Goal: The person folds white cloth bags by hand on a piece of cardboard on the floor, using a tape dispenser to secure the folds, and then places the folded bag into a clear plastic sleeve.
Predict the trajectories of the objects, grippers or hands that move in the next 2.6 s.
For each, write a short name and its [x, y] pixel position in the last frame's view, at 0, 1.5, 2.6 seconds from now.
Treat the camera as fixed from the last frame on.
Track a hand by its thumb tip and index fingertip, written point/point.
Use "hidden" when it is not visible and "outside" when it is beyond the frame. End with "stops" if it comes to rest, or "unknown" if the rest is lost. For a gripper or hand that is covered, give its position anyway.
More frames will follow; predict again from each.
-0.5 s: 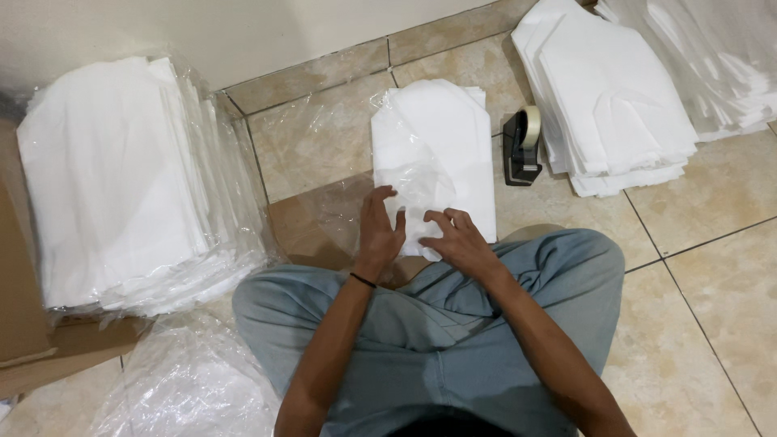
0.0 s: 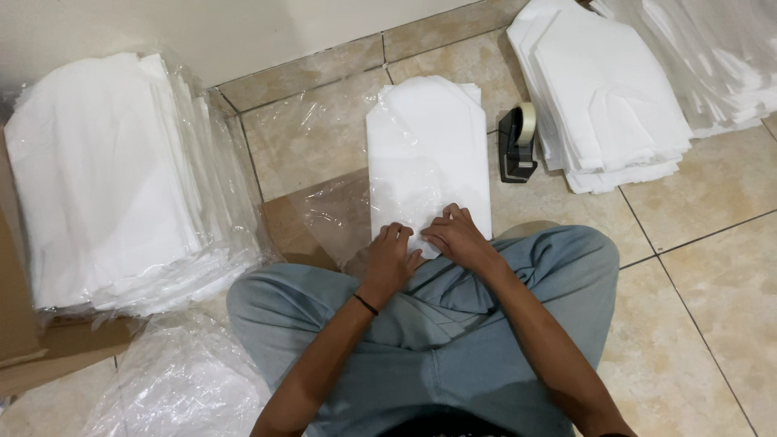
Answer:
clear plastic sleeve: [367, 204] [360, 206] [324, 217]
left hand: [419, 251]/[412, 236] [410, 242]/[406, 234] [270, 223]/[282, 196]
right hand: [425, 240]/[424, 240] [413, 237]/[416, 235] [399, 234]/[402, 205]

